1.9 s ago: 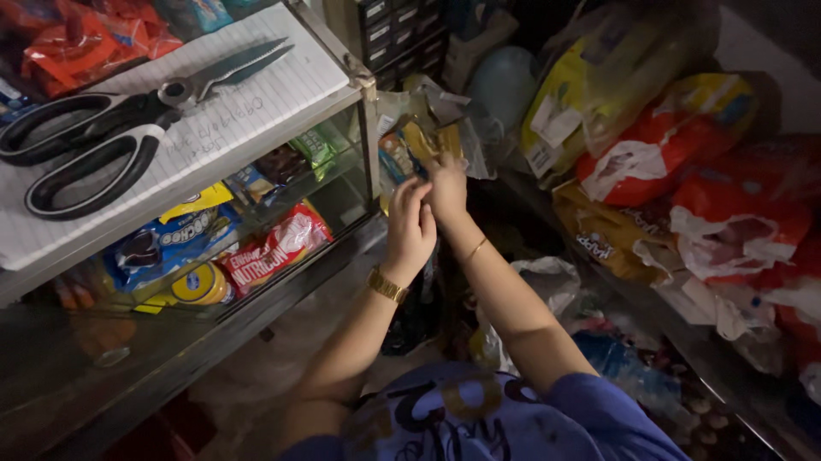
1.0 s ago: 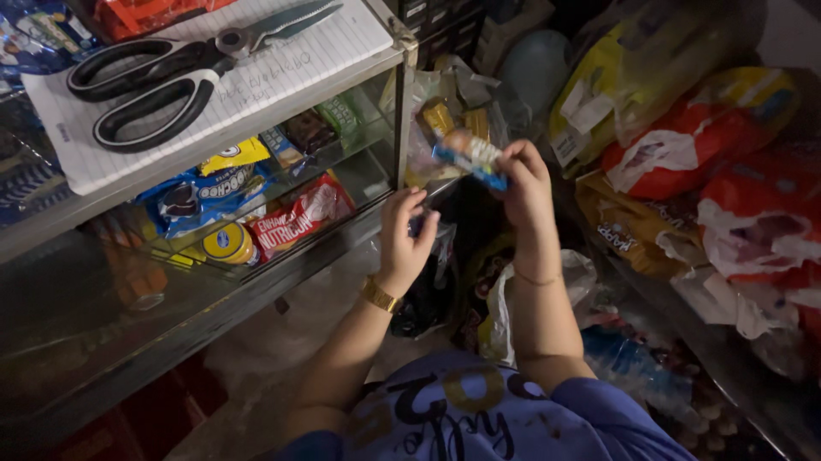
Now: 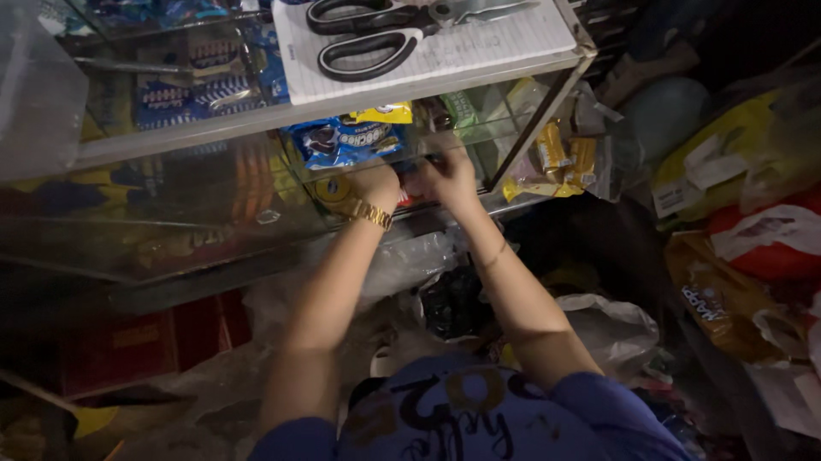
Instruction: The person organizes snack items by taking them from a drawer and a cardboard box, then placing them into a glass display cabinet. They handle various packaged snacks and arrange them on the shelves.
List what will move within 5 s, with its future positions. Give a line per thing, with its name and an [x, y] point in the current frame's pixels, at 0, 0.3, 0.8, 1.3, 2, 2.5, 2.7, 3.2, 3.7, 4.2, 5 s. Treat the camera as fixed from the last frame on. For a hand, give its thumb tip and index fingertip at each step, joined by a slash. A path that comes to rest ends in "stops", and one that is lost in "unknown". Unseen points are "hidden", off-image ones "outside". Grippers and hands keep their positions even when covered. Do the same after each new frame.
blue snack packet: [436, 131] hidden hidden hidden [408, 124] [408, 124] [408, 124] [408, 124] hidden hidden hidden
gold-wrapped snack bar: [552, 149] [552, 149] [552, 149] [552, 149] [552, 149] [565, 128] [601, 122] [536, 193] [390, 200] [370, 207] hidden
gold-wrapped snack bar: [582, 159] [582, 159] [582, 159] [582, 159] [582, 159] [592, 143] [608, 140] [600, 158] [455, 185] [445, 169] [466, 146]
left hand: [373, 154]/[364, 142] [362, 153]/[359, 148] [355, 153]/[359, 153] [390, 176]/[385, 164] [572, 185]/[584, 163] [574, 160]/[577, 142] [595, 156]/[589, 141] [528, 226]/[518, 201] [397, 227]/[375, 214] [386, 236]/[363, 220] [401, 165]/[383, 145]
right hand: [421, 160]/[427, 140] [387, 152]/[390, 150] [372, 151]/[374, 132] [394, 173]/[390, 150] [577, 176]/[596, 171] [592, 172]/[613, 157] [594, 166]/[621, 152] [592, 192]/[616, 176] [484, 218]/[479, 192] [443, 208]/[449, 185] [465, 186]/[471, 168]

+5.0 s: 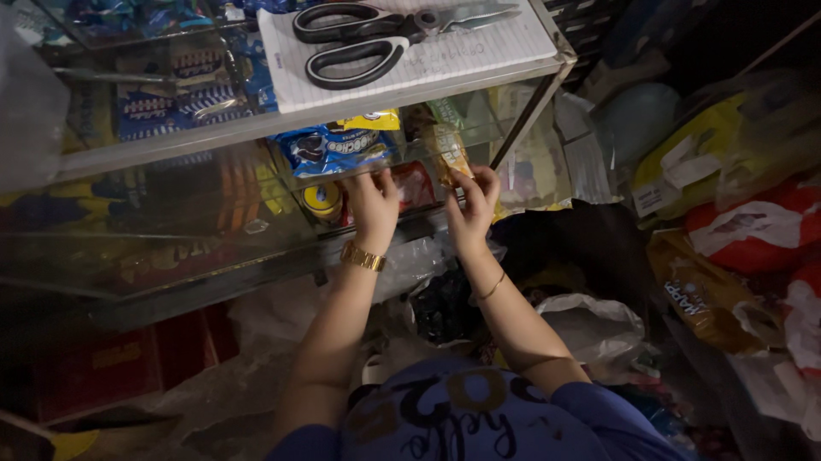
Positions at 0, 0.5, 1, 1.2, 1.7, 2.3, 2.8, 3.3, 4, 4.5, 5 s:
gold-wrapped snack bar: [450, 151] [420, 126] hidden hidden hidden hidden hidden hidden hidden hidden hidden
yellow and clear plastic snack bag: [541, 160] [541, 160] [541, 160] [541, 160] [543, 171] [550, 297] [475, 285] [277, 335] outside outside outside
left hand: [386, 171]/[368, 152] [377, 162]/[374, 159] [379, 148]/[376, 137] [406, 184]/[404, 161] [488, 250]/[488, 234] [521, 302]/[513, 262] [467, 317]/[454, 275] [252, 407]/[211, 380] outside outside outside
right hand: [451, 190]/[455, 173] [407, 152]/[408, 127] [397, 139]/[400, 117] [422, 202]/[418, 182] [534, 224]/[548, 211] [541, 317]/[569, 307] [482, 292]/[474, 275] [266, 356]/[262, 341] outside outside outside

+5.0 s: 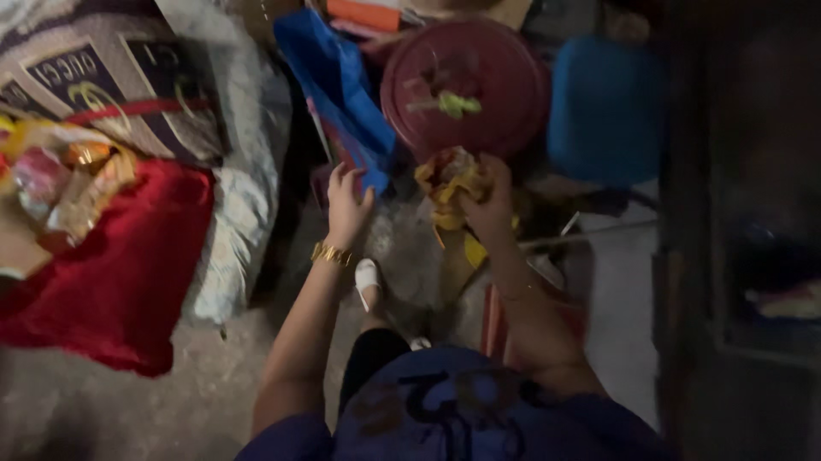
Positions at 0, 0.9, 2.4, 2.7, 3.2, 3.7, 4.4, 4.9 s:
yellow and clear plastic snack bag: [452, 182] [342, 136] [340, 141] [340, 141] [340, 141] hidden hidden hidden
blue tote bag: [336, 96] [334, 110] [334, 115] [332, 99] [334, 108] [334, 108] hidden hidden
left hand: [371, 191]/[361, 172] [314, 162]/[315, 159] [312, 160]/[310, 157] [321, 171]/[308, 143] [271, 285]/[229, 286] outside outside outside
right hand: [461, 193]/[481, 160] [350, 146]/[322, 127] [353, 159]/[365, 153] [347, 161]/[338, 146] [289, 274]/[270, 269] outside outside outside

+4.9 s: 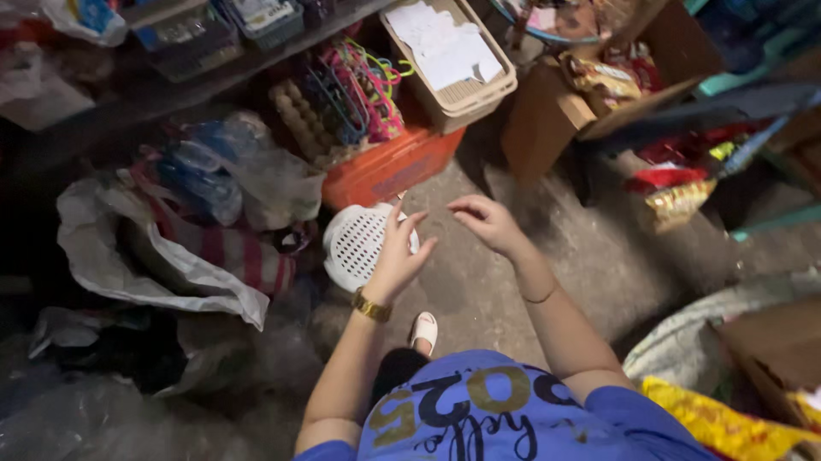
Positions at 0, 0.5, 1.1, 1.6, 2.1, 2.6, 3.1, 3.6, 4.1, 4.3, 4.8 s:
gold Fudgee Barr multipack: [600, 81] [600, 81] [600, 81] [600, 81] [611, 82] [612, 84] [625, 77] [649, 45] [672, 9] outside outside
left hand: [435, 244]/[424, 215] [477, 141]/[470, 119] [548, 62]/[552, 43] [613, 29]/[614, 15] [601, 39]/[599, 35] [596, 58]/[592, 67] [613, 55]/[612, 61] [650, 40]/[647, 39] outside outside outside
right hand: [459, 216]/[452, 209] [502, 122]/[496, 120] [591, 48]/[586, 47] [678, 45]/[678, 42] [622, 74]/[634, 86] [630, 85]/[641, 90] [633, 87]/[633, 87] [675, 19]/[676, 5] outside outside outside

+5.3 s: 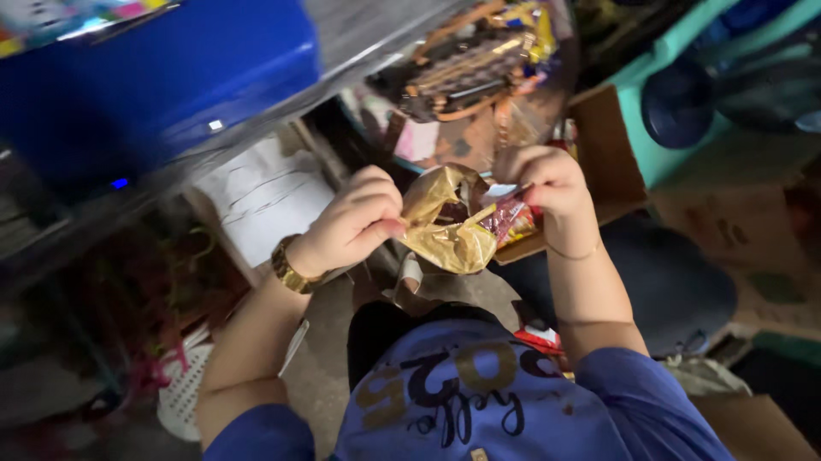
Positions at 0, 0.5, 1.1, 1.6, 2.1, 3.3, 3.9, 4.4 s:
gold Fudgee Barr multipack: [459, 220] [296, 238] [219, 342] outside outside outside outside outside
left hand: [404, 229]/[389, 222] [277, 238]/[252, 206] [168, 354]/[150, 352] outside outside outside outside outside
right hand: [534, 201]/[527, 198] [305, 207]/[316, 209] [178, 302]/[157, 311] outside outside outside outside outside

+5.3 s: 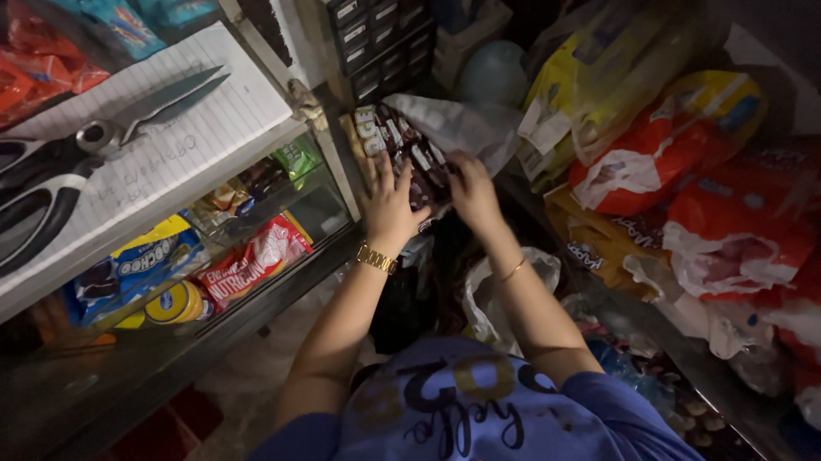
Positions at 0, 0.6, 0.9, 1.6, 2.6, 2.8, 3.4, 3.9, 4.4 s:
gold Fudgee Barr multipack: [410, 154] [407, 170] stops
black and white scissors: [67, 159] [67, 159] [67, 159] [67, 159] [67, 159] outside outside stops
white lined paper pad: [128, 154] [128, 154] [128, 154] [128, 154] [43, 198] outside outside stops
left hand: [429, 211]/[408, 159] [331, 239]/[333, 223] [243, 272]/[236, 260] [242, 207]/[231, 180] [309, 156]/[229, 111] [205, 202]/[124, 174] [231, 265]/[222, 249] [233, 254]/[230, 242] [237, 252]/[234, 240]
right hand: [452, 175]/[450, 156] [370, 235]/[360, 223] [288, 178]/[287, 164] [258, 113]/[245, 83] [245, 176]/[235, 153] [228, 172]/[209, 149] [247, 126]/[227, 88] [249, 73]/[247, 51] [186, 152]/[129, 81]

